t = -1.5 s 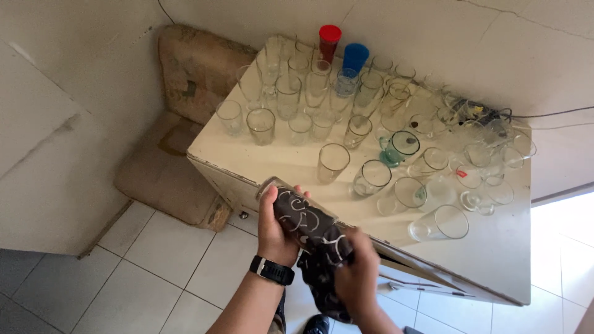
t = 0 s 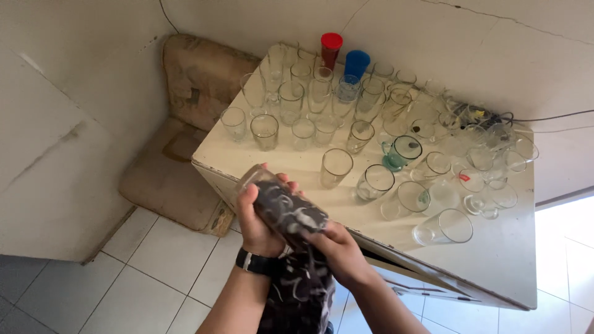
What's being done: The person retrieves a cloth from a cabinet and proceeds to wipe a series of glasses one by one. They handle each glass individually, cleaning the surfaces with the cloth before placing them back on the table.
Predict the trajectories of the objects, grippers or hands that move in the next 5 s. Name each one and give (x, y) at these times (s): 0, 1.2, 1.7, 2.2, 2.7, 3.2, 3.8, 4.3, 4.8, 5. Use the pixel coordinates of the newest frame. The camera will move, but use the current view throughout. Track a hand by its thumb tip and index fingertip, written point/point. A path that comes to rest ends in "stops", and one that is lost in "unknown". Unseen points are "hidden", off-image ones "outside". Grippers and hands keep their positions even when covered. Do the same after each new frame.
dark cloth with white swirls: (299, 264) (298, 266) (304, 274) (332, 259) (292, 246) (330, 273) (320, 266) (309, 254) (302, 244) (324, 236)
clear tapered drinking glass: (280, 204) (279, 220) (270, 206) (288, 213) (274, 175) (288, 165) (295, 162) stops
left hand: (250, 184)/(266, 164) (261, 195)/(283, 195) (226, 198)/(261, 188) (285, 243)/(283, 201) (290, 202)/(276, 175) (299, 187)/(284, 160) (306, 185)/(290, 161) (282, 194)/(268, 170) (311, 219)/(303, 191) (321, 203)/(313, 187)
right hand: (307, 232)/(296, 223) (289, 211)/(297, 193) (302, 226)/(299, 216) (318, 209)/(314, 213) (305, 190)/(303, 193) (341, 236)/(336, 245) (335, 233)/(330, 238) (328, 222)/(321, 229) (319, 204)/(311, 199) (321, 233)/(329, 195)

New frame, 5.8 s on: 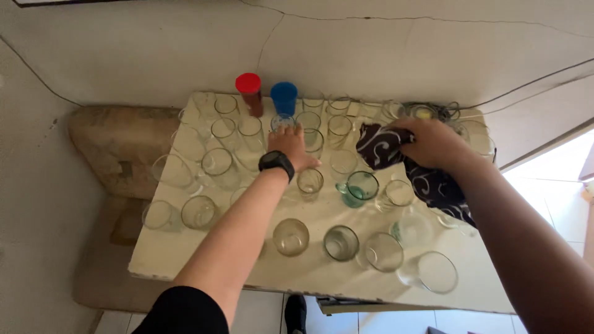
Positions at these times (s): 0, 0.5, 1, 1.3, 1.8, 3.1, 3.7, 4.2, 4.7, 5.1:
dark cloth with white swirls: (413, 167) (376, 169) (404, 158) (450, 148) (501, 317) outside outside outside outside (211, 327)
tall clear glass with dark rim: (312, 145) (310, 145) (305, 119) (330, 111) outside outside outside outside outside outside
left hand: (318, 164)/(298, 121) (318, 162)/(302, 136) (324, 136)/(303, 103) (326, 112)/(305, 67) outside/(396, 251) outside outside outside outside/(219, 320) outside/(215, 321)
right hand: (403, 150)/(388, 127) (369, 158)/(358, 138) (396, 135)/(394, 111) (441, 125)/(438, 107) (506, 292)/(477, 271) outside outside outside outside outside

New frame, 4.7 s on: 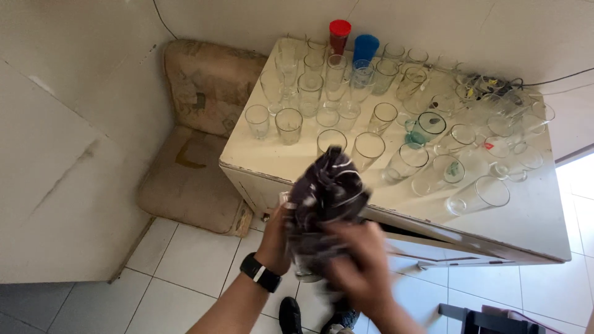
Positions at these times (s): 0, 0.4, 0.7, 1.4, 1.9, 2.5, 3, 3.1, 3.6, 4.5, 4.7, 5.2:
dark cloth with white swirls: (325, 209) (313, 186) (319, 236) (326, 245) (329, 219) (320, 214) (342, 203) (360, 185) (455, 79) (456, 70) (471, 68) (468, 73)
tall clear glass with dark rim: (297, 232) (297, 214) (302, 192) (280, 161) (295, 145) stops
tall clear flared glass: hidden hidden hidden hidden hidden hidden hidden hidden hidden (360, 96) (355, 98) (368, 73)
left hand: (288, 196)/(309, 193) (283, 184)/(314, 184) (287, 181)/(291, 165) (296, 165)/(273, 141) (309, 159)/(284, 139) (311, 164)/(282, 142) (238, 123)/(237, 120) (241, 110)/(242, 108) (351, 82)/(345, 67) (359, 116)/(353, 76) (360, 117)/(353, 84) (379, 84)/(368, 51)
right hand: (332, 259)/(332, 226) (301, 243)/(309, 199) (321, 211)/(317, 197) (343, 216)/(333, 222) (336, 193)/(331, 202) (322, 191)/(319, 200) (352, 177)/(350, 186) (377, 164)/(380, 166) (465, 50)/(465, 58) (460, 49)/(455, 52) (484, 43)/(478, 44) (487, 52)/(479, 55)

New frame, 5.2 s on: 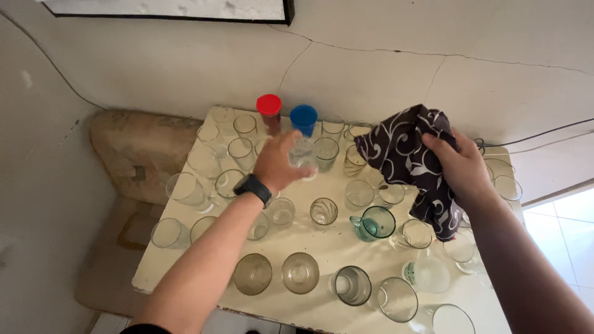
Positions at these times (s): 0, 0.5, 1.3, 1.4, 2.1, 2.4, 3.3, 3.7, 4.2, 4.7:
dark cloth with white swirls: (413, 160) (346, 183) outside outside outside outside outside outside outside (302, 236)
tall clear flared glass: (302, 158) (278, 173) outside outside outside outside outside outside outside (164, 257)
left hand: (315, 170)/(300, 131) (285, 164)/(286, 127) outside outside outside outside outside outside outside/(147, 296) (194, 259)/(174, 230)
right hand: (430, 139)/(423, 137) (342, 193)/(341, 176) outside outside outside outside outside outside outside (319, 223)/(312, 209)

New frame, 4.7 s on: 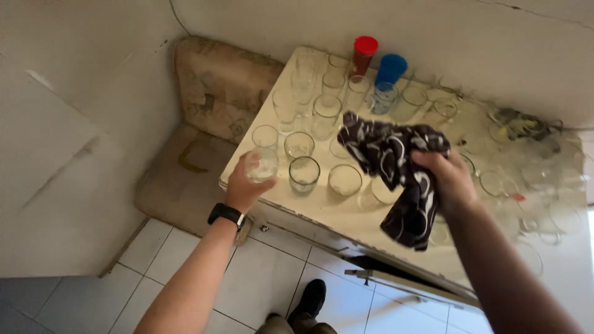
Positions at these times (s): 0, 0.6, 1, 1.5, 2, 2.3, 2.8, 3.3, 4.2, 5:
dark cloth with white swirls: (397, 167) (372, 108) (370, 91) (394, 93) (405, 101) (400, 118) (399, 133) (404, 96) outside outside
clear glass mug with handle: (325, 115) (325, 115) (325, 115) (325, 115) (325, 115) (325, 115) (322, 118) (322, 76) (413, 332) (388, 301)
left hand: (276, 179)/(258, 152) (282, 185)/(266, 158) (270, 197)/(256, 161) (263, 167)/(263, 127) (261, 147)/(254, 108) (320, 118)/(312, 79) (326, 136)/(323, 104) (334, 100)/(323, 55) outside/(474, 260) (357, 277)/(378, 284)
right hand: (421, 155)/(410, 145) (382, 93)/(378, 84) (385, 72)/(382, 66) (409, 75)/(407, 70) (422, 83)/(420, 79) (412, 96)/(411, 91) (407, 117)/(407, 109) (409, 94)/(418, 59) outside outside

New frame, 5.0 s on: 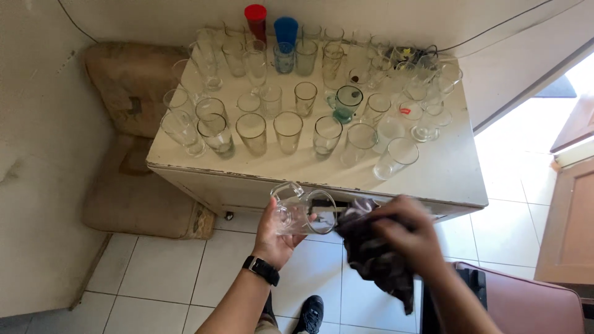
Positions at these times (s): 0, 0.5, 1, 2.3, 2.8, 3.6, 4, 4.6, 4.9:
dark cloth with white swirls: (376, 249) (340, 231) (301, 243) (279, 212) (281, 216) (287, 213) (301, 252) (410, 278) (450, 255)
clear glass mug with handle: (303, 212) (293, 214) (279, 216) (276, 203) (271, 191) (272, 199) (278, 203) (394, 222) (447, 195)
left hand: (270, 197)/(297, 203) (276, 200)/(294, 207) (266, 200)/(279, 197) (247, 188)/(277, 185) (249, 175)/(276, 174) (268, 200)/(290, 192) (293, 205)/(287, 189) (374, 190)/(402, 211) (409, 175)/(439, 195)
right hand: (378, 225)/(374, 213) (350, 227)/(353, 202) (305, 258)/(305, 251) (295, 246)/(293, 217) (288, 211)/(282, 193) (267, 242)/(270, 204) (296, 192)/(300, 181) (424, 258)/(430, 225) (443, 222)/(487, 179)

